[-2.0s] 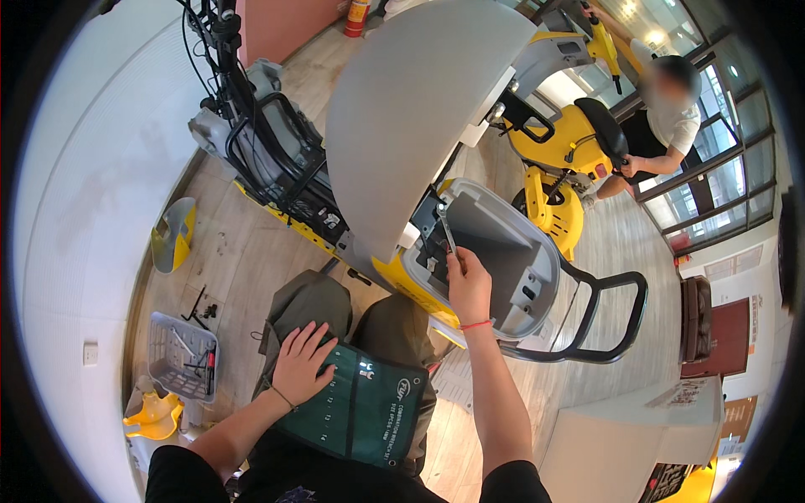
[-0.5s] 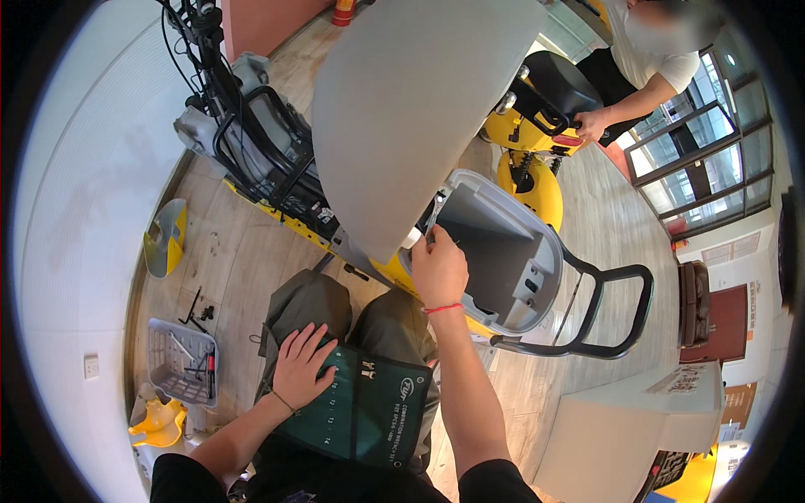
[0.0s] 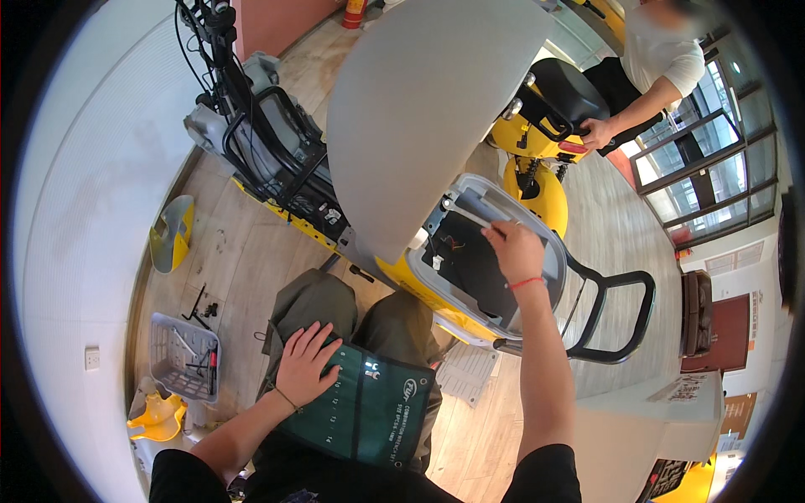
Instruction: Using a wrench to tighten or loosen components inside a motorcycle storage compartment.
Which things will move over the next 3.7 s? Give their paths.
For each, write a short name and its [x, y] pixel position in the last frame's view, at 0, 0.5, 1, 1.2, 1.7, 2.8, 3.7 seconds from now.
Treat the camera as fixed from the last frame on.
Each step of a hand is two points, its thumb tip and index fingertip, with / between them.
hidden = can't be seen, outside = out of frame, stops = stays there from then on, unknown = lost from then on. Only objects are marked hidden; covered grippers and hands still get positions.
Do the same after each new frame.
silver combination wrench: [473, 218] [464, 233] [460, 235] [454, 240] [480, 206] [463, 227] [473, 230]
right hand: [484, 229]/[492, 227] [472, 250]/[474, 236] [460, 246]/[463, 234] [455, 248]/[458, 235] [497, 213]/[498, 204] [471, 246]/[472, 232] [476, 244]/[477, 229]

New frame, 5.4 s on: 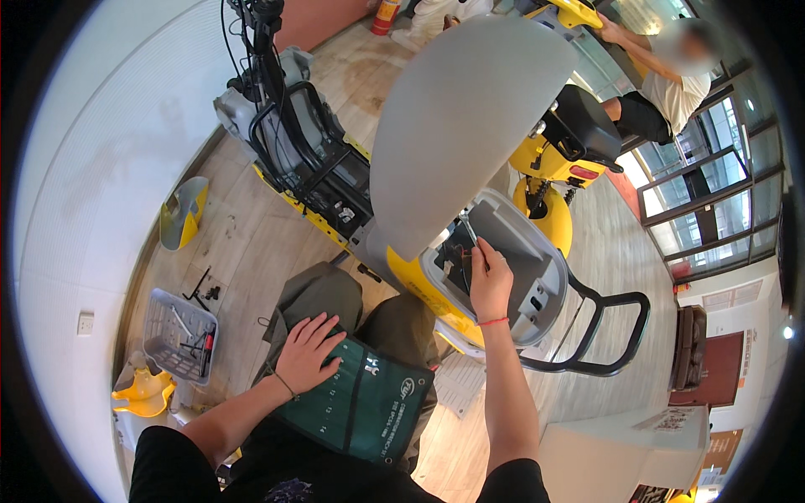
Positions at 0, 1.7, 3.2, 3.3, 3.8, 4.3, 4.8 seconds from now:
silver combination wrench: [474, 238] [477, 242] [479, 239] [480, 241] [472, 238] [496, 210] [481, 242]
right hand: [477, 249]/[479, 239] [480, 250]/[482, 245] [485, 256]/[486, 247] [485, 257]/[486, 247] [477, 254]/[478, 245] [509, 215]/[508, 207] [489, 255]/[491, 245]

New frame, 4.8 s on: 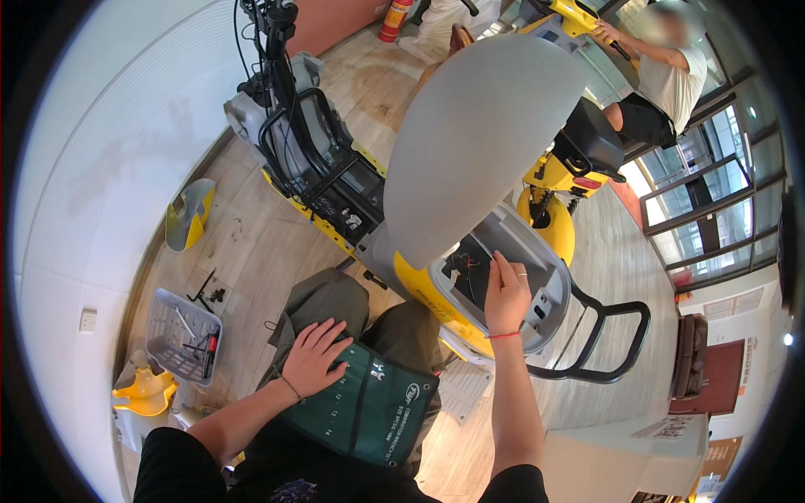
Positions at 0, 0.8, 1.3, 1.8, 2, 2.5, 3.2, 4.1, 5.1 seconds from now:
silver combination wrench: [487, 250] [473, 251] [463, 250] [462, 240] [463, 244] [507, 235] [474, 257] [506, 223] [470, 241]
right hand: [495, 263]/[496, 253] [470, 270]/[475, 250] [456, 262]/[464, 244] [453, 250]/[464, 237] [457, 259]/[467, 242] [504, 252]/[509, 242] [470, 265]/[476, 251] [516, 227]/[519, 222] [476, 258]/[481, 254]

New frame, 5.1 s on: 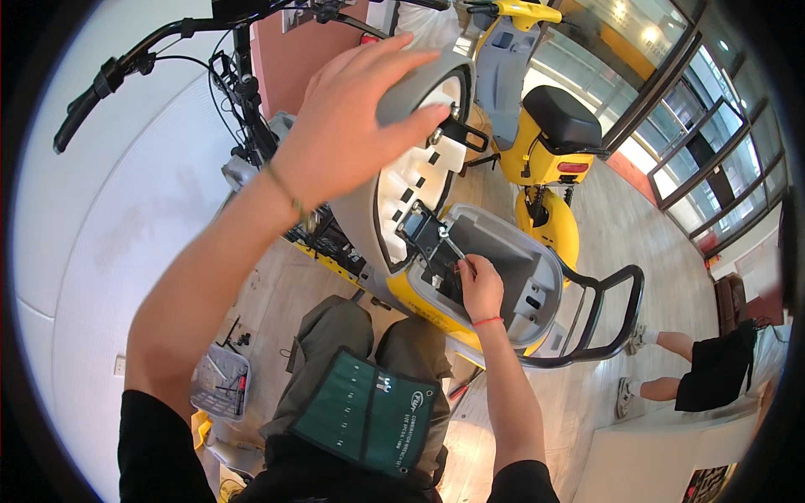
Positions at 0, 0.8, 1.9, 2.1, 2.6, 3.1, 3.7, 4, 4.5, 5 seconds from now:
gray hinged scooter seat: [400, 166] [397, 163] [428, 170] stops
left hand: [428, 113]/[430, 53] [417, 104]/[442, 61] [516, 139]/[525, 95] [513, 138]/[519, 93] [516, 140]/[524, 95] [515, 142]/[521, 95] [517, 140]/[520, 95] [518, 141]/[520, 95] [516, 140]/[521, 94] [511, 139]/[518, 92]
right hand: [464, 264]/[470, 260] [458, 261]/[463, 260] [474, 250]/[477, 250] [468, 254]/[470, 252] [445, 260]/[449, 262] [446, 261]/[452, 260] [462, 255]/[468, 250] [455, 264]/[460, 260] stops

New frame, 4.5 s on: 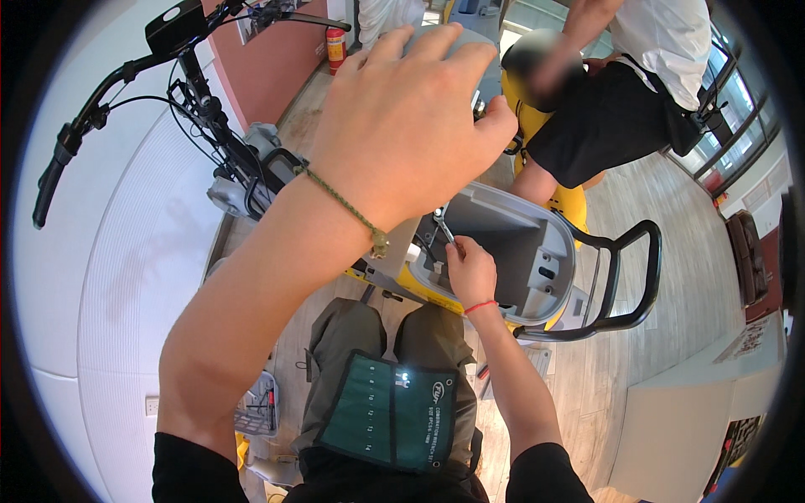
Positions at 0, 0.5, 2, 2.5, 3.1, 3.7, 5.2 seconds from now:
silver combination wrench: [448, 234] [448, 233] hidden [487, 211] [460, 230] [462, 248] hidden
gray hinged scooter seat: [409, 157] [404, 157] [418, 149] [414, 150] [407, 151] [412, 149] [436, 140]
left hand: [485, 100]/[482, 47] [479, 100]/[477, 44] [490, 104]/[485, 49] [489, 97]/[477, 58] [478, 100]/[467, 55] [495, 104]/[477, 70] [511, 112]/[512, 56]
right hand: [449, 246]/[454, 242] [450, 245]/[454, 241] [461, 177]/[459, 179] [480, 228]/[472, 234] [478, 236]/[464, 230] [460, 258]/[454, 233] [448, 224]/[445, 242]

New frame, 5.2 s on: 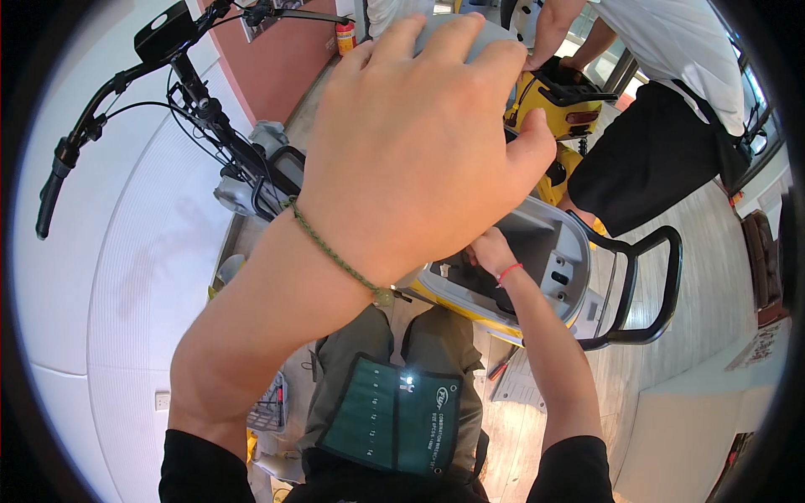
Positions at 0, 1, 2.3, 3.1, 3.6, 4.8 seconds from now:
gray hinged scooter seat: [434, 145] [421, 135] [409, 132] [417, 132] stops
left hand: [519, 112]/[519, 45] [519, 93]/[517, 28] [494, 77]/[463, 49] [502, 87]/[475, 53] [503, 85]/[476, 51] [515, 97]/[488, 58]
right hand: [460, 224]/[457, 242] [470, 218]/[479, 213] [448, 234]/[441, 241] [448, 235]/[444, 245] [465, 240]/[467, 227] [495, 212]/[489, 204]

